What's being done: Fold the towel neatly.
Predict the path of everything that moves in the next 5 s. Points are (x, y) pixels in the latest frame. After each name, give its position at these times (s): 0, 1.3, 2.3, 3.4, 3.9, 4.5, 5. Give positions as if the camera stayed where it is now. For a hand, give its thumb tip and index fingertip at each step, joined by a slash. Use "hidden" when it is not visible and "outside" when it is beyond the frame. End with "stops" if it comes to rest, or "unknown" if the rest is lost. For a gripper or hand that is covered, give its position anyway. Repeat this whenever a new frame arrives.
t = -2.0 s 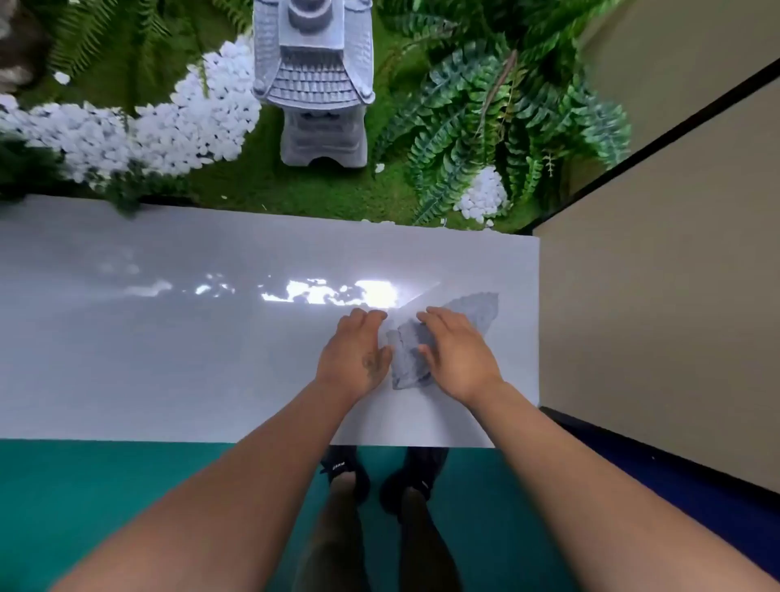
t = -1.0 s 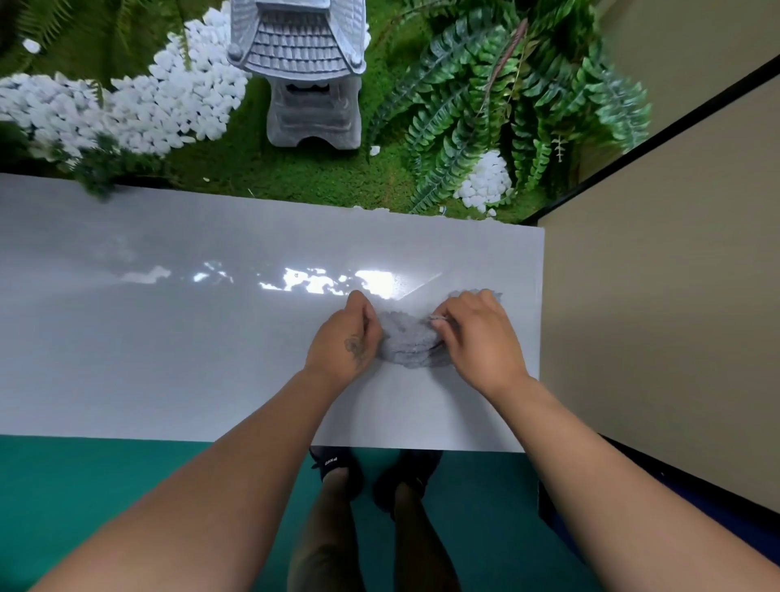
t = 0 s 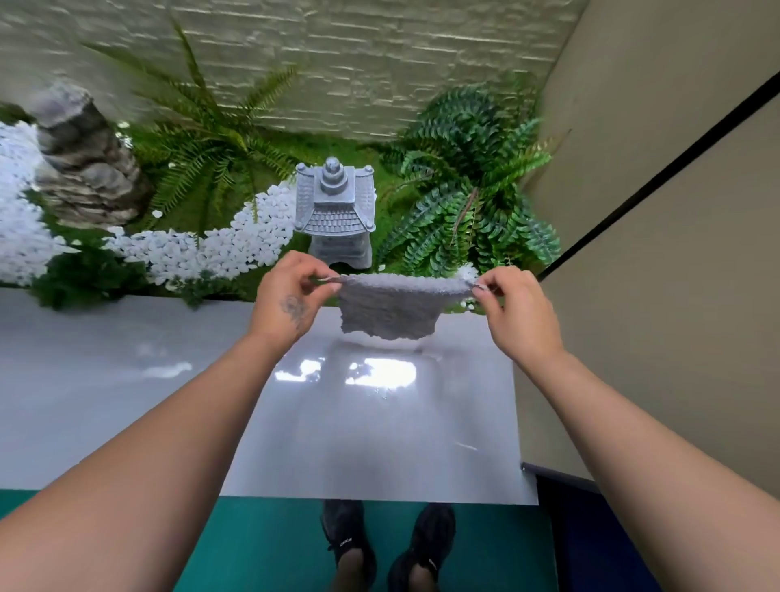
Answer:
small gray towel: (395, 303) (402, 399) (403, 393) (400, 394) (401, 397) (425, 388) (433, 389)
left hand: (336, 288)/(336, 279) (349, 401)/(353, 402) (356, 370)/(355, 376) (361, 414)/(354, 424) (364, 421)/(357, 421) (423, 416)/(418, 411) (443, 424)/(444, 419)
right hand: (480, 287)/(480, 291) (458, 403)/(458, 408) (455, 374)/(456, 381) (358, 374)/(358, 367) (365, 372)/(360, 365) (443, 366)/(433, 366) (473, 374)/(459, 375)

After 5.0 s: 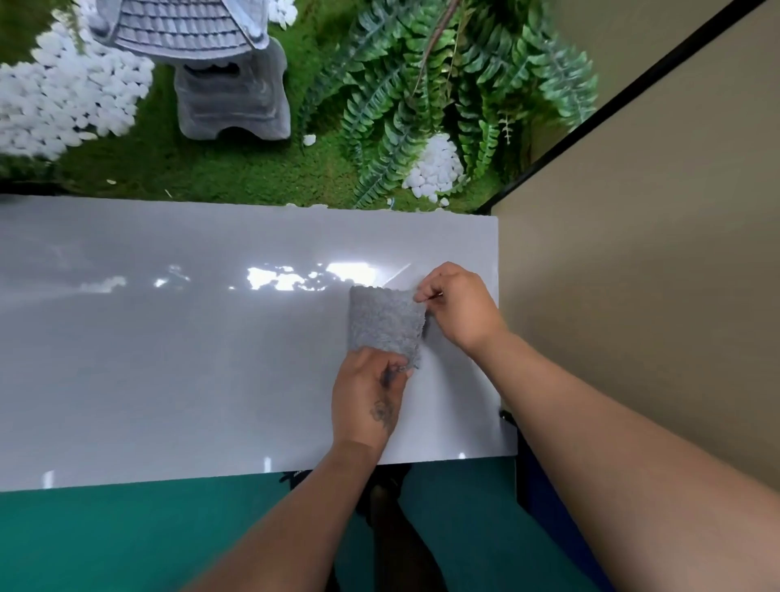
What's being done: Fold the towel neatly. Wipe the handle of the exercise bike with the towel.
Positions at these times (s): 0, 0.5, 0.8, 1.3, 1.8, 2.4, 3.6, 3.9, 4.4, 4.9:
small gray towel: (386, 325) (386, 327) (387, 329) (374, 327) (345, 323) (347, 341) (334, 353) (326, 342) (279, 326) outside
left hand: (400, 373)/(401, 368) (387, 377)/(400, 361) (340, 341)/(330, 330) (362, 355)/(350, 357) (314, 311)/(315, 287) (297, 346)/(311, 332) (326, 364)/(321, 343) (317, 344)/(299, 320) (202, 304)/(198, 293) outside
right hand: (444, 302)/(424, 304) (440, 310)/(417, 300) (420, 333)/(432, 323) (378, 318)/(359, 281) (366, 312)/(372, 298) (391, 335)/(379, 325) (333, 372)/(321, 325) (323, 366)/(313, 313) (275, 351)/(257, 295) outside

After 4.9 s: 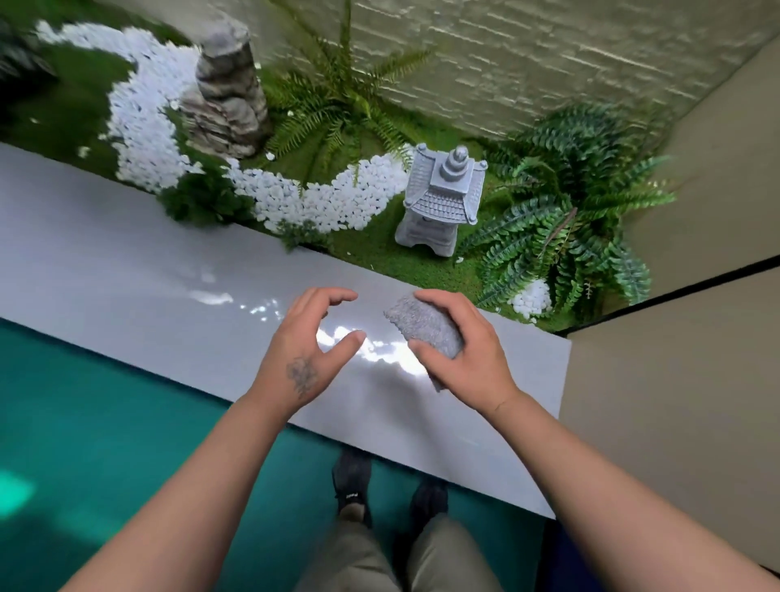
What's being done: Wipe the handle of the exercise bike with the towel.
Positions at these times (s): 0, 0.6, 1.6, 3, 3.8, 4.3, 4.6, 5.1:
small gray towel: (427, 327) (255, 486) hidden hidden hidden hidden hidden hidden
left hand: (361, 331)/(355, 298) outside/(119, 586) unknown
right hand: (416, 343)/(420, 297) (259, 513)/(213, 464) unknown

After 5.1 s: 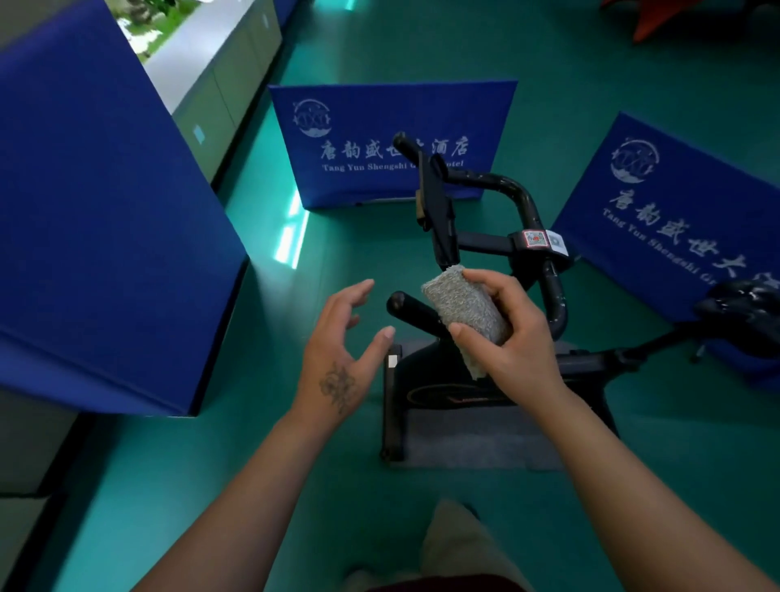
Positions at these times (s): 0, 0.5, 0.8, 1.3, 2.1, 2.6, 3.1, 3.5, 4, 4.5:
small gray towel: (467, 309) (475, 290) (469, 286) (431, 300) (436, 301) (443, 310) (462, 324) (461, 319) (465, 319) (501, 324)
left hand: (390, 330)/(372, 286) (416, 303)/(412, 272) (408, 304)/(408, 278) (403, 310)/(401, 279) (402, 310)/(404, 281) stops
right hand: (455, 325)/(467, 276) (472, 306)/(469, 262) (467, 302)/(460, 257) (425, 315)/(414, 287) (423, 313)/(418, 300) (428, 317)/(428, 307) (452, 332)/(452, 323) (450, 330)/(453, 312) (461, 329)/(450, 309) (496, 333)/(481, 315)

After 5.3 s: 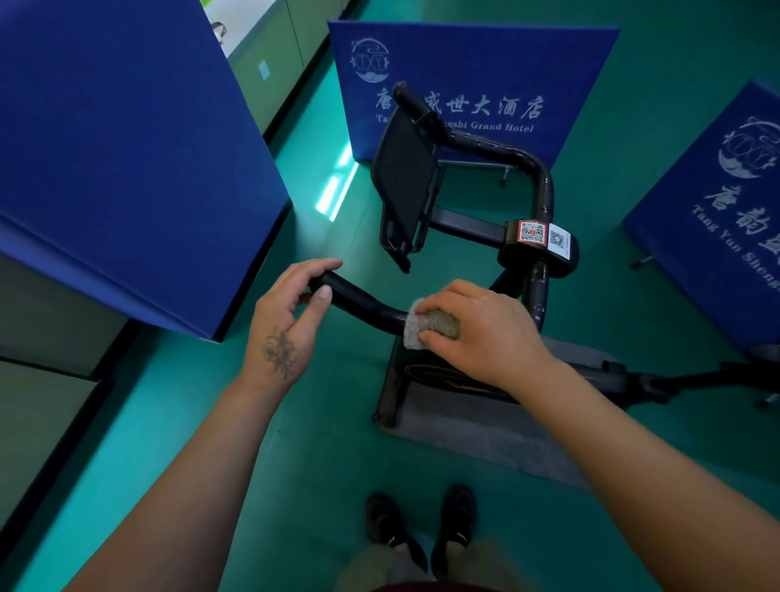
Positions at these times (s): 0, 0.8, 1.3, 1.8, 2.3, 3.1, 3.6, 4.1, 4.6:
small gray towel: (431, 323) (415, 319) (480, 338) (469, 336) (442, 331) (469, 338) (461, 337) (490, 345) (537, 343)
left hand: (327, 287)/(341, 264) (377, 321)/(372, 295) (373, 318)/(372, 297) (372, 319)/(371, 297) (373, 319)/(370, 299) (376, 315)/(373, 296) (384, 313)/(383, 301) stops
right hand: (421, 329)/(417, 305) (404, 319)/(399, 295) (468, 341)/(465, 324) (457, 341)/(455, 323) (431, 329)/(426, 309) (460, 343)/(454, 327) (454, 344)/(447, 326) (484, 350)/(474, 334) (534, 355)/(524, 338)

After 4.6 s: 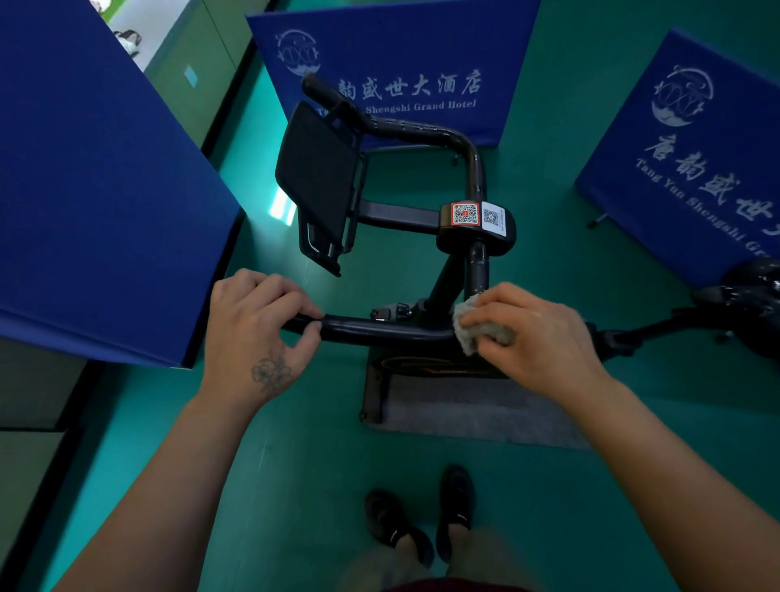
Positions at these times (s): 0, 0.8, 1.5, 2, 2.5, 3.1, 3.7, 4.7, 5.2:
small gray towel: (480, 327) (469, 331) (481, 309) (485, 314) (480, 273) (471, 264) (470, 259) (510, 299) (496, 294)
left hand: (317, 319)/(313, 316) (329, 323)/(327, 322) (410, 340)/(402, 322) (412, 339)/(402, 323) (412, 341)/(402, 325) (412, 340)/(403, 324) (414, 339)/(405, 324) (483, 326)/(475, 290) (483, 328)/(484, 290)
right hand: (479, 341)/(466, 324) (462, 342)/(452, 326) (471, 304)/(477, 286) (478, 308)/(481, 294) (474, 266)/(480, 251) (468, 254)/(473, 245) (467, 250)/(471, 241) (509, 275)/(512, 267) (490, 277)/(495, 267)

